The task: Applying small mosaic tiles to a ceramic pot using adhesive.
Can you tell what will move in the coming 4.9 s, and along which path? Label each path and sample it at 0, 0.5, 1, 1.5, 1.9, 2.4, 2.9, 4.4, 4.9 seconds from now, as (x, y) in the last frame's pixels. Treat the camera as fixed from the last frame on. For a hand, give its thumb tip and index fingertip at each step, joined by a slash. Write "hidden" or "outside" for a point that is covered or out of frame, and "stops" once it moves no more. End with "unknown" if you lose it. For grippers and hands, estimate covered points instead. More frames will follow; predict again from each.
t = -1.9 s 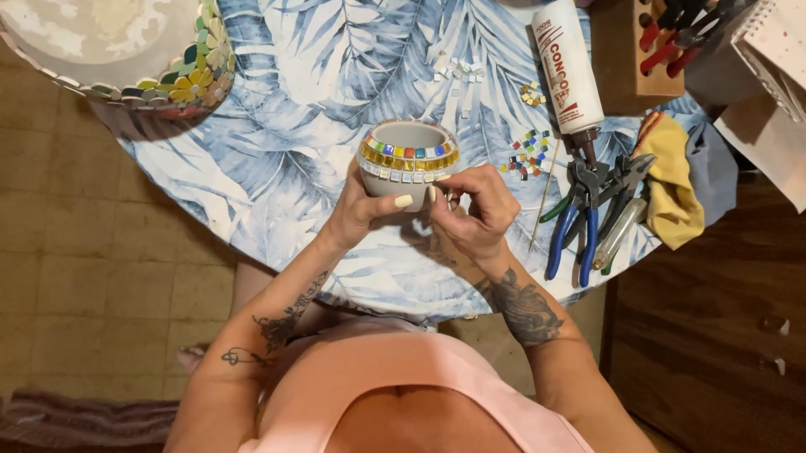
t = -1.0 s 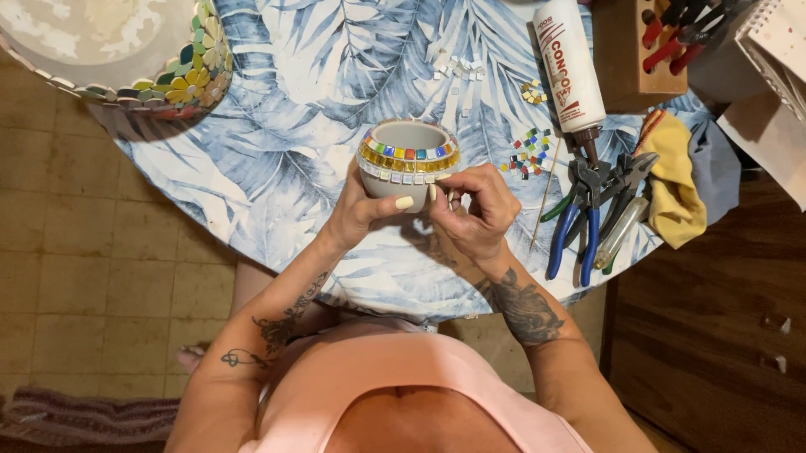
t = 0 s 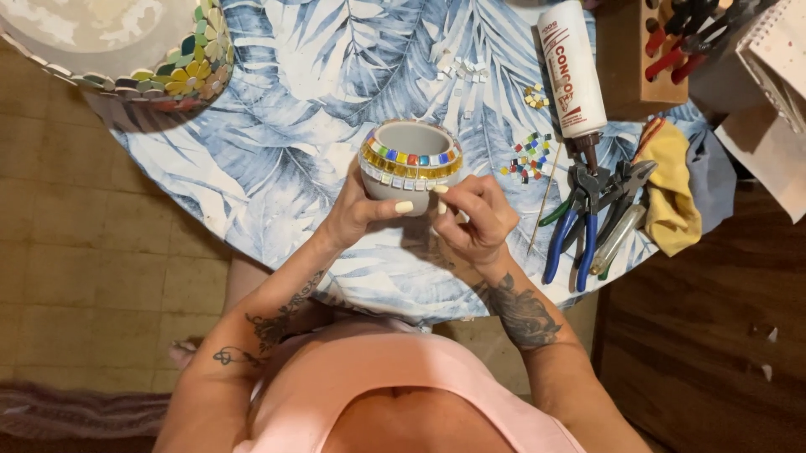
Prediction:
small gray ceramic pot with mosaic rim: (411, 167) (413, 159) (414, 153) (412, 154) (407, 155) (388, 165) (388, 186) stops
small square mirror tile: hidden hidden hidden hidden hidden hidden hidden (478, 168) (460, 204)
left hand: (419, 206)/(415, 136) (418, 204)/(414, 129) (418, 199)/(413, 120) (416, 200)/(409, 124) (430, 195)/(388, 120) (396, 207)/(397, 141) (377, 229)/(382, 159) (396, 231)/(364, 152) (412, 225)/(389, 155)
right hand: (442, 196)/(443, 194) (438, 201)/(441, 195) (439, 198)/(443, 190) (452, 195)/(456, 187) (454, 189)/(466, 191) (511, 146)/(510, 149) (472, 89)/(462, 79) (471, 173)/(488, 166) (458, 211)/(477, 193)

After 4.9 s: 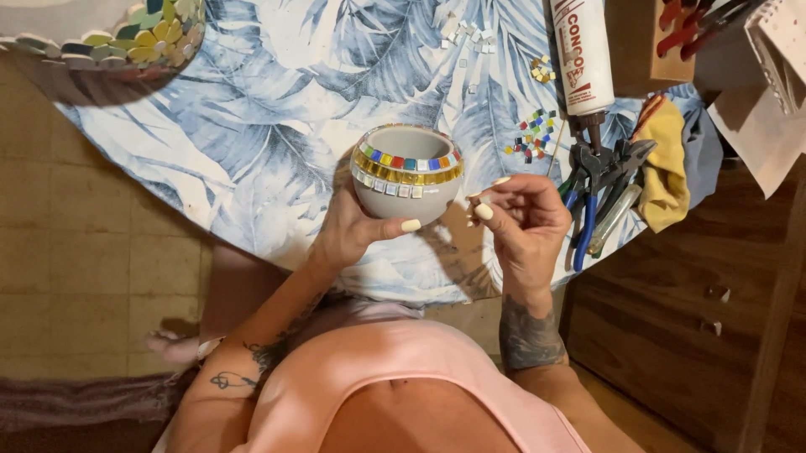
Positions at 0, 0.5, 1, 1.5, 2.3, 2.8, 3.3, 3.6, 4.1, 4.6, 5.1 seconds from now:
small square mirror tile: (481, 200) (432, 198) stops
right hand: (480, 208)/(499, 188) (432, 201)/(439, 190) (432, 198)/(443, 191) (435, 202)/(450, 188) (433, 202)/(441, 198) (433, 203)/(440, 199) (433, 203)/(443, 196) (431, 202)/(443, 194) (431, 202)/(444, 194) (440, 210)/(440, 210) (436, 212)/(438, 206)

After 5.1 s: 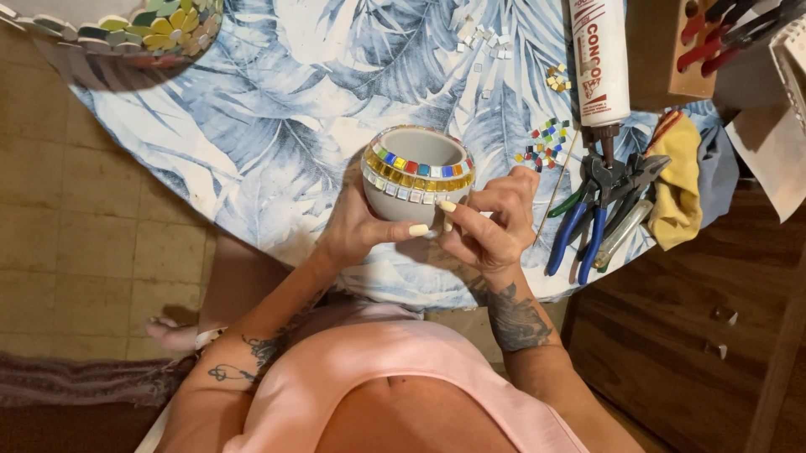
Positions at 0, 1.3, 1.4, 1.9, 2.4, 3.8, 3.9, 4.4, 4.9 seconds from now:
left hand: (438, 227)/(413, 133) (441, 224)/(418, 132) (440, 226)/(418, 133) (446, 227)/(419, 132) stops

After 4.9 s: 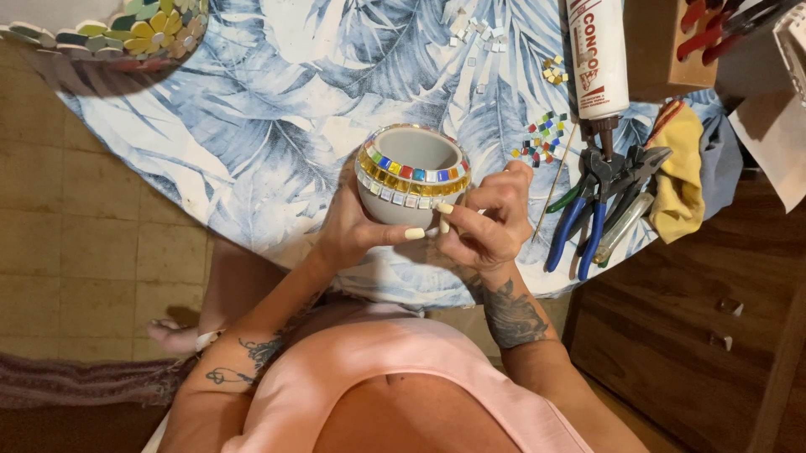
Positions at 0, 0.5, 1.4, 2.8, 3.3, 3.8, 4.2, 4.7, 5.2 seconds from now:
small gray ceramic pot with mosaic rim: (412, 177) (412, 178) (409, 178) (401, 189) (393, 199) (400, 222) (386, 222) (377, 220) (375, 223)
white glue bottle with brown nozzle: (598, 57) (598, 57) (598, 57) (598, 57) (596, 58) (759, 261) (672, 335) (672, 300) (679, 278)
small square mirror tile: (437, 203) (436, 201) (433, 200) (430, 211) (406, 208) (410, 241) (397, 232) (391, 228) (387, 233)
left hand: (442, 228)/(411, 129) (444, 229)/(406, 127) (429, 234)/(402, 142) (422, 246)/(392, 151) (390, 243)/(391, 170) (392, 276)/(408, 189) (401, 278)/(396, 201) (401, 268)/(390, 198) (396, 271)/(389, 198)
right hand: (443, 216)/(444, 213) (444, 214)/(442, 214) (424, 222)/(462, 238) (465, 203)/(495, 211) (582, 104)/(613, 84) (679, 278)/(762, 208) (526, 282)/(666, 322) (529, 247)/(638, 270) (544, 239)/(629, 255)

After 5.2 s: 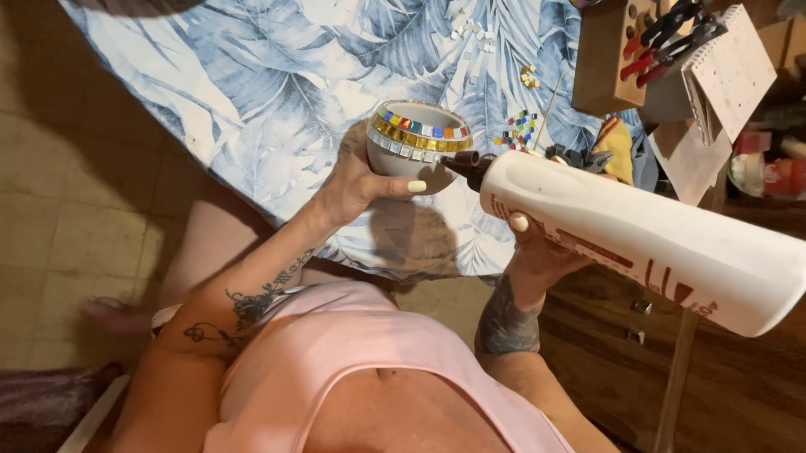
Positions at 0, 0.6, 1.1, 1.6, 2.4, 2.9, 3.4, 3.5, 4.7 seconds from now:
small gray ceramic pot with mosaic rim: (418, 147) (422, 150) (433, 151) (441, 153) (432, 174) (410, 150) (404, 145) (407, 138) (411, 141)
white glue bottle with brown nozzle: (636, 235) (631, 242) (630, 249) (622, 251) (591, 85) (552, 53) (546, 59) stops
small square mirror tile: (428, 157) (429, 157) (433, 156) (435, 156) (405, 178) (391, 169) (390, 166) (396, 158) (380, 144)
left hand: (437, 189)/(430, 129) (440, 192)/(430, 139) (439, 185)/(439, 132) (443, 180)/(443, 141) (407, 205)/(425, 140) (391, 193)/(392, 120) (385, 186)/(377, 117) (391, 178)/(376, 108) (389, 176)/(410, 124)
right hand: (524, 212)/(596, 221) (527, 252)/(614, 188) (522, 202)/(629, 218) (525, 203)/(624, 219) (585, 91)/(597, 80) (550, 69)/(576, 43) (480, 46)/(486, 35) (485, 39)/(487, 30) (529, 150)/(531, 151)

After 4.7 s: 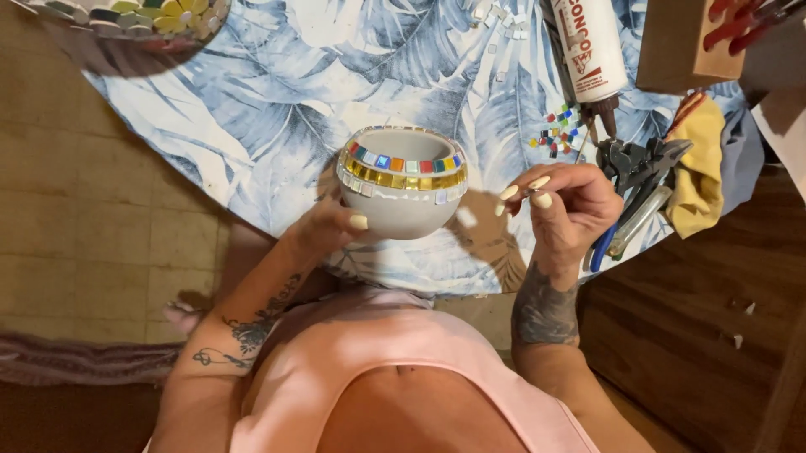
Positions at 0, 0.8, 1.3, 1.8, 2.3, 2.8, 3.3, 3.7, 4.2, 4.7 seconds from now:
small square mirror tile: (533, 193) (505, 205) (521, 221) (478, 225) (428, 207) stops
left hand: (377, 225)/(402, 162) (380, 226)/(407, 178) (375, 226)/(406, 182) (370, 231)/(405, 180) (366, 226)/(399, 186) (382, 244)/(411, 192) (387, 238)/(413, 174) (383, 247)/(412, 183) (383, 243)/(408, 176) (381, 242)/(405, 173)
right hand: (534, 192)/(540, 188) (500, 209)/(516, 201) (513, 218)/(530, 215) (466, 229)/(484, 221) (427, 209)/(439, 195) (423, 267)/(428, 243) (417, 262)/(423, 212) (430, 266)/(426, 220) (418, 281)/(432, 238) (404, 271)/(430, 217)

